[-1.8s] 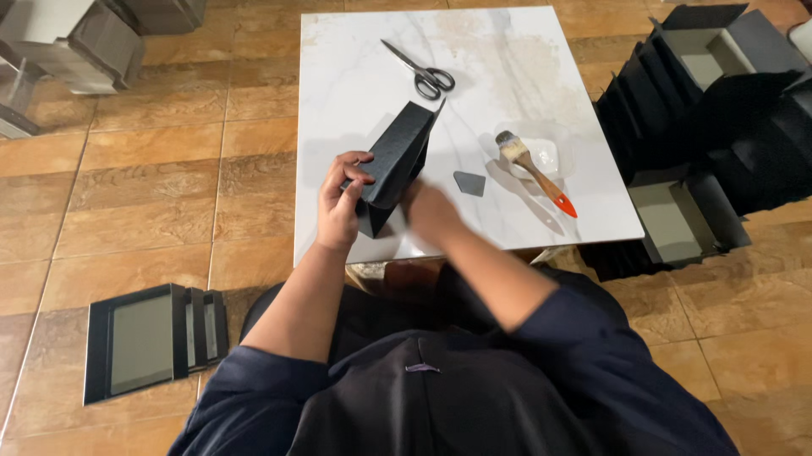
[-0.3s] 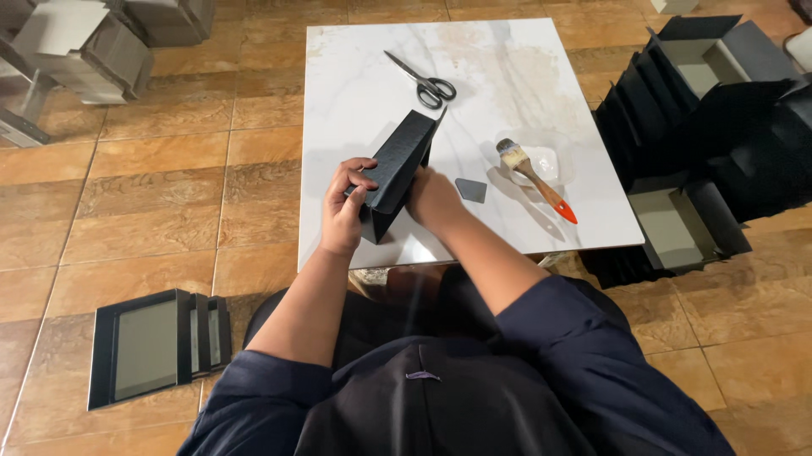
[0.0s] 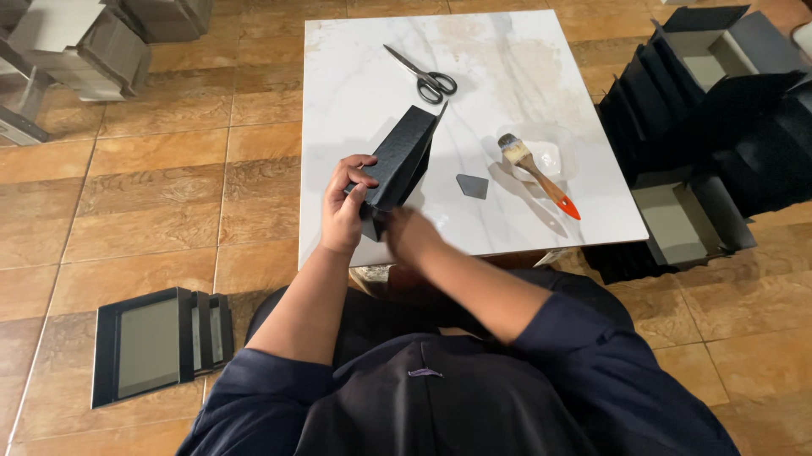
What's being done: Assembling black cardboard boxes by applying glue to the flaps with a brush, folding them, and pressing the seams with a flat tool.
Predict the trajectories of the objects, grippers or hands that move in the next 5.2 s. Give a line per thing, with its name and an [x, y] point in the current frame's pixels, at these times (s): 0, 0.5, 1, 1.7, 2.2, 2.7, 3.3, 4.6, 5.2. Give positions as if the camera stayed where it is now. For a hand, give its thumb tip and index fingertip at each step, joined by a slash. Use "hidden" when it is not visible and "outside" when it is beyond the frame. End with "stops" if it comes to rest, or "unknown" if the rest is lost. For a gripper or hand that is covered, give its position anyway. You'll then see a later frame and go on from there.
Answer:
right hand: [381, 228]/[378, 220] [375, 231]/[371, 218] [404, 203]/[412, 197] [397, 267]/[388, 244] [386, 207]/[396, 217] [388, 264]/[381, 242] [372, 226]/[381, 229] [400, 187]/[406, 179] [415, 198]/[422, 195]

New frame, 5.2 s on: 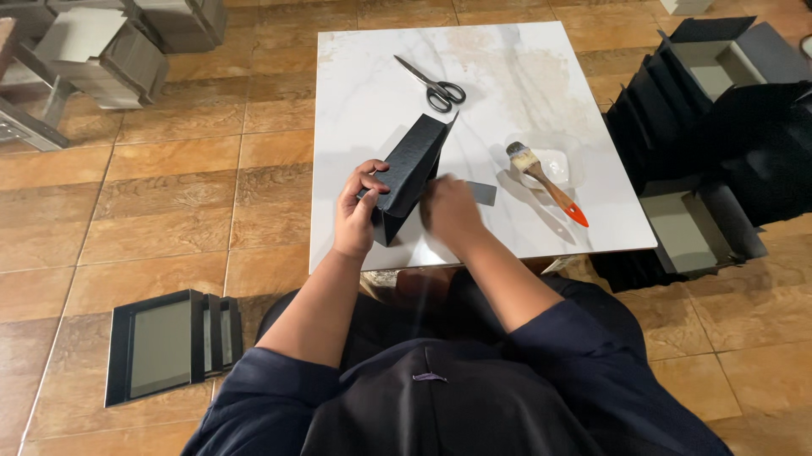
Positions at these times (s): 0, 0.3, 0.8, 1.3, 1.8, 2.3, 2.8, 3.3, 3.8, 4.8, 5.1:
small flat grey scraper: [483, 194] [483, 194] [483, 194] [483, 194] [483, 194] [483, 194] [483, 194] [483, 194] [483, 194] [444, 254] [452, 244]
right hand: [425, 204]/[432, 201] [418, 196]/[420, 186] [404, 277]/[400, 254] [416, 208]/[419, 208] [402, 230]/[404, 231] [400, 251]/[397, 251] [401, 221]/[410, 220] [420, 192]/[422, 196] [420, 197]/[425, 190] [443, 269]/[440, 255] [450, 252]/[448, 250]

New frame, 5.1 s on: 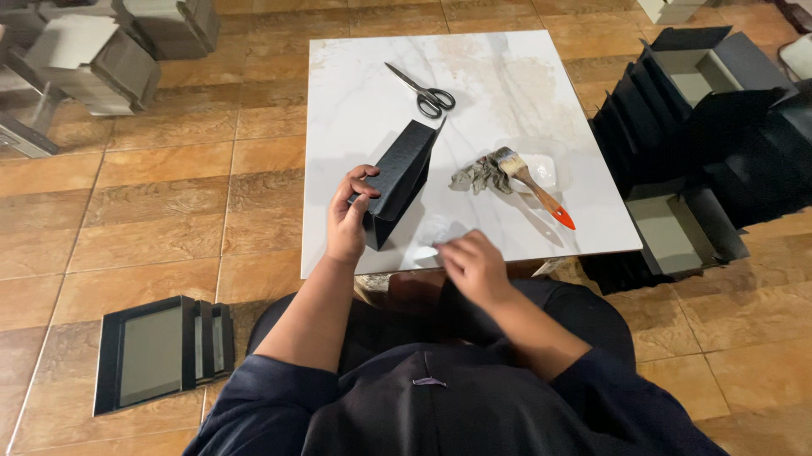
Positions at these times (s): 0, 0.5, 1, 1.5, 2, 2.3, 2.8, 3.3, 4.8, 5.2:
right hand: [440, 255]/[437, 253] [414, 201]/[419, 201] [404, 204]/[414, 196] [412, 190]/[418, 189] [405, 209]/[411, 210] [422, 170]/[428, 173] [421, 189]/[428, 188] [415, 189]/[424, 184] [417, 189]/[423, 185] [402, 215]/[406, 217]

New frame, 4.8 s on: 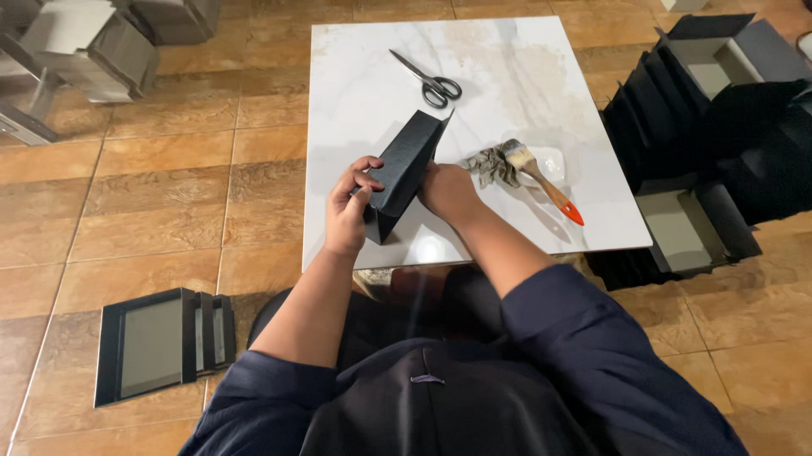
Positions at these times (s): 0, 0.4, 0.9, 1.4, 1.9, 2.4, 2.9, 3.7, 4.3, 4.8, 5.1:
black cardboard box: [406, 171] [405, 172] [401, 171] [402, 171] [403, 171] [401, 172] [388, 187] [381, 194] [378, 196] [379, 196] [388, 182]
left hand: [370, 188]/[381, 189] [369, 188]/[380, 188] [367, 182]/[380, 188] [370, 185]/[390, 169] [368, 185]/[388, 176] [367, 188]/[387, 180] [340, 220]/[365, 205] [332, 233]/[355, 219] [329, 237]/[352, 224] [331, 233]/[356, 219] [343, 215]/[369, 201]
right hand: [421, 181]/[427, 178] [405, 209]/[409, 210] [415, 193]/[418, 184] [404, 203]/[409, 194] [390, 217]/[392, 210] [399, 205]/[402, 199] [382, 234]/[387, 238] [383, 244]/[391, 247] [380, 250]/[387, 252] [398, 243]/[396, 240] [398, 228]/[403, 230]

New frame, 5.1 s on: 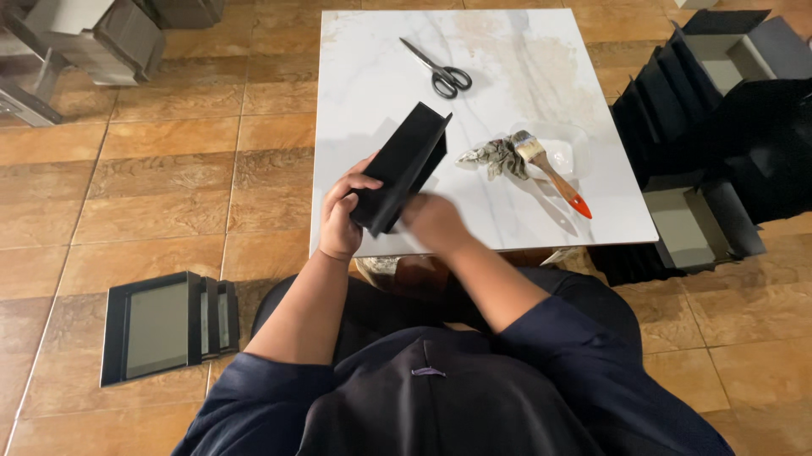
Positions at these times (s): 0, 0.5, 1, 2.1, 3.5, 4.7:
black cardboard box: [401, 168] [417, 157] stops
left hand: [355, 200]/[381, 187] [379, 169]/[403, 160] stops
right hand: [405, 216]/[410, 219] [406, 194]/[418, 194] [403, 208]/[408, 209] [419, 188]/[425, 185] [428, 173]/[433, 165] [427, 233]/[410, 207]

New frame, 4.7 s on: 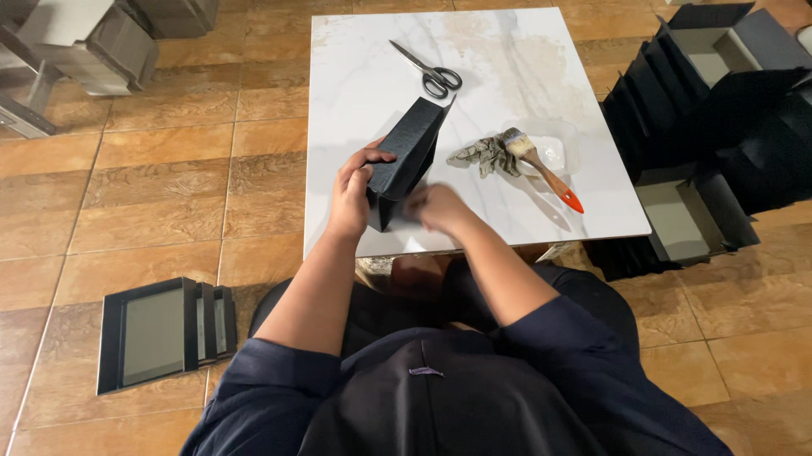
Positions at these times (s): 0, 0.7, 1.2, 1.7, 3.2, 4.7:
crumpled grey rag: [488, 155] [488, 155] [488, 155] [488, 155] [488, 155] [450, 169]
right hand: [421, 233]/[403, 209] [405, 194]/[414, 191] [388, 218]/[393, 214] [402, 199]/[412, 197] [416, 176]/[428, 166] [410, 191]/[412, 182]

